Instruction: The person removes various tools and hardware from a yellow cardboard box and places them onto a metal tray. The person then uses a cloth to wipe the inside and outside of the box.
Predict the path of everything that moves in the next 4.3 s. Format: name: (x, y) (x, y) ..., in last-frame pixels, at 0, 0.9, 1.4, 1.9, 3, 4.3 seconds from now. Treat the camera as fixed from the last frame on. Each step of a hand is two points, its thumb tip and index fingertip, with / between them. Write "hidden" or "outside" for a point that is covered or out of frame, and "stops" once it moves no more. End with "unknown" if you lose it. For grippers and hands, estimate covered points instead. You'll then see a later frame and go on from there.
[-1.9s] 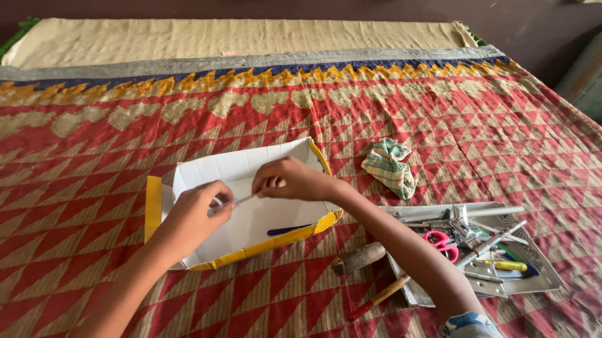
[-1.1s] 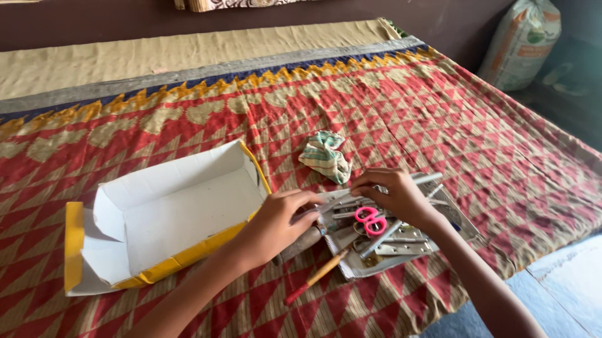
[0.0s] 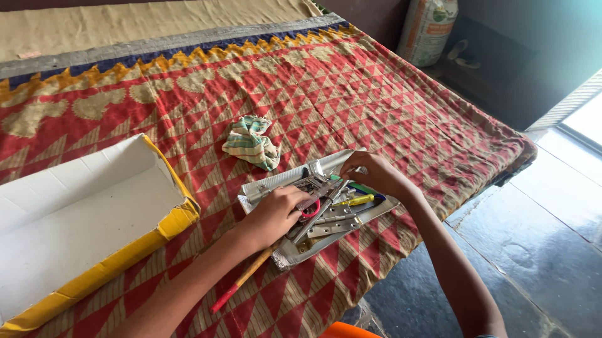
flat dark blue stick: hidden hidden (149, 241) (109, 212) (213, 174) (263, 165)
left hand: (299, 214)/(307, 198) (139, 244)/(139, 219) (135, 248)/(133, 249) (87, 234)/(75, 228) (167, 187)/(162, 183) (233, 191)/(232, 184)
right hand: (344, 177)/(341, 174) (159, 205)/(160, 199) (159, 241)/(152, 232) (126, 215)/(115, 203) (256, 176)/(246, 163) (294, 152)/(285, 152)

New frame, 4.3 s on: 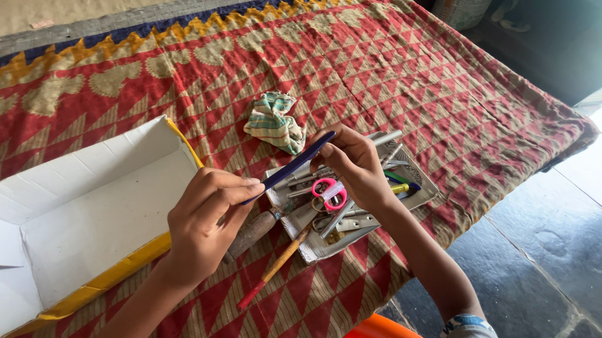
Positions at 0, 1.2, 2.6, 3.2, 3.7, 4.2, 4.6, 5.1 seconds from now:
yellow cardboard box: (94, 225) (94, 225) (94, 225) (94, 225) (109, 227) (94, 235) (12, 242) (23, 122)
flat dark blue stick: (293, 165) (372, 163) (396, 158) hidden hidden hidden hidden hidden
left hand: (257, 195)/(258, 190) (354, 189)/(350, 175) (334, 201)/(338, 178) (223, 213)/(221, 187) (190, 251)/(203, 223) (184, 250)/(193, 230) (129, 258)/(150, 219) outside
right hand: (327, 148)/(315, 145) (404, 143)/(399, 135) (415, 156)/(415, 150) (400, 161)/(392, 150) (236, 216)/(224, 193) (216, 210)/(200, 180) (246, 167)/(234, 143) (235, 188)/(224, 165)

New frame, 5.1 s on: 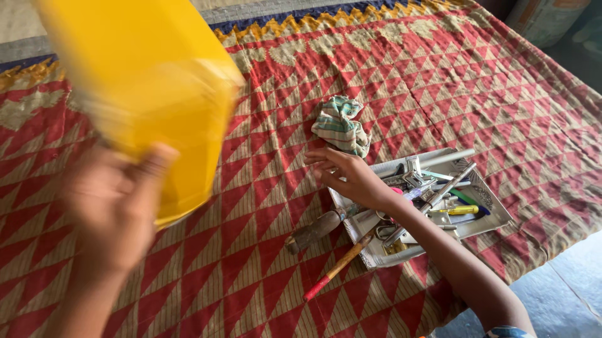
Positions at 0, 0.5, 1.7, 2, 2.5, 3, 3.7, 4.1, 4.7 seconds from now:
yellow cardboard box: (150, 94) (148, 100) (153, 135) (180, 157) (176, 160) (203, 188) (214, 198) (211, 198) (221, 196)
green and white striped cloth: (341, 126) (341, 126) (341, 126) (339, 119) (340, 121) (337, 115) (294, 115) (247, 211) (220, 189)
left hand: (160, 153)/(160, 153) outside/(19, 51) (11, 47)/(43, 38) (198, 93)/(206, 81) (189, 62)/(195, 53) (282, 178)/(294, 165) (104, 219)/(65, 201) (108, 212)/(92, 191) (133, 203)/(120, 185)
right hand: (317, 175)/(308, 152) (317, 159)/(306, 139) (347, 152)/(351, 127) (339, 154)/(339, 112) (349, 138)/(338, 124) (348, 122)/(341, 103) (306, 118)/(296, 105) (220, 203)/(236, 185) (149, 253)/(141, 191)

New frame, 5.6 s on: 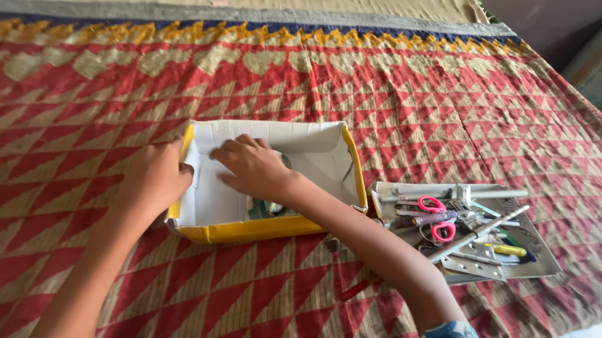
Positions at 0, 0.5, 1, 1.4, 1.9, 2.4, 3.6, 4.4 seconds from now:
yellow cardboard box: (270, 180) (262, 165) (274, 141) (283, 148) (287, 143) (281, 143) (279, 131) (278, 127)
green and white striped cloth: (269, 192) (284, 194) (230, 152) (257, 201) (246, 180) (274, 193) (207, 124) (309, 141)
left hand: (183, 166)/(178, 149) (180, 140)/(181, 111) (181, 124)/(165, 87) (188, 132)/(177, 109) (191, 128)/(191, 132) stops
right hand: (224, 184)/(215, 159) (281, 210)/(259, 189) (235, 147)/(228, 120) (261, 207)/(255, 202) (263, 176)/(245, 158) (275, 191)/(258, 187) (222, 135)/(201, 125) (303, 133)/(303, 104)

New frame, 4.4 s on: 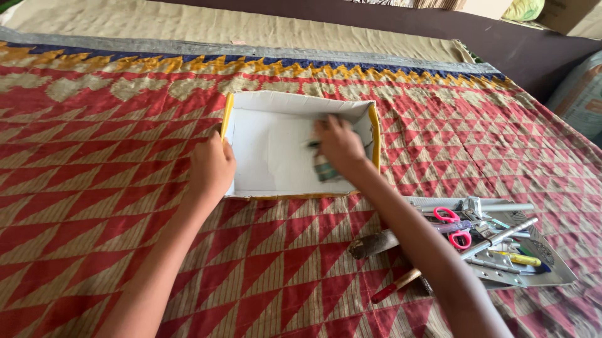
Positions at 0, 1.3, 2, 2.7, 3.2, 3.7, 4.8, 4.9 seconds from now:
green and white striped cloth: (326, 160) (322, 179) (280, 138) (321, 161) (250, 175) (301, 159) (339, 152) (354, 144)
left hand: (225, 141)/(222, 151) (228, 143)/(224, 155) (226, 142)/(222, 153) (224, 142)/(218, 157) (224, 145)/(221, 153) (225, 144)/(221, 155) (217, 138)/(216, 130) (215, 133)/(214, 136)
right hand: (321, 152)/(321, 126) (325, 175)/(330, 158) (290, 146)/(279, 126) (324, 157)/(317, 149) (264, 171)/(251, 162) (310, 152)/(299, 132) (337, 146)/(332, 118) (357, 136)/(359, 104)

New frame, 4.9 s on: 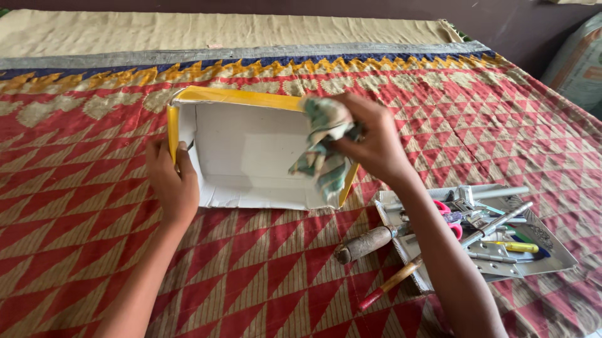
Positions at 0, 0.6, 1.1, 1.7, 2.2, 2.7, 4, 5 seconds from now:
yellow cardboard box: (263, 148) (266, 152) (258, 159) (193, 174) (186, 158) (240, 153) (264, 146) (262, 145)
green and white striped cloth: (325, 144) (343, 136) (331, 171) (270, 199) (275, 182) (281, 197) hidden (250, 186)
left hand: (183, 146)/(183, 148) (185, 150)/(185, 149) (181, 145)/(173, 138) (99, 125)/(122, 86) (273, 102)/(268, 98) (253, 132)/(254, 78) (253, 143)/(221, 109) (256, 141)/(222, 108)
right hand: (328, 135)/(326, 101) (349, 126)/(323, 116) (331, 151)/(302, 136) (272, 196)/(251, 183) (272, 161)/(265, 141) (281, 189)/(271, 173) (227, 216)/(204, 207) (258, 189)/(266, 183)

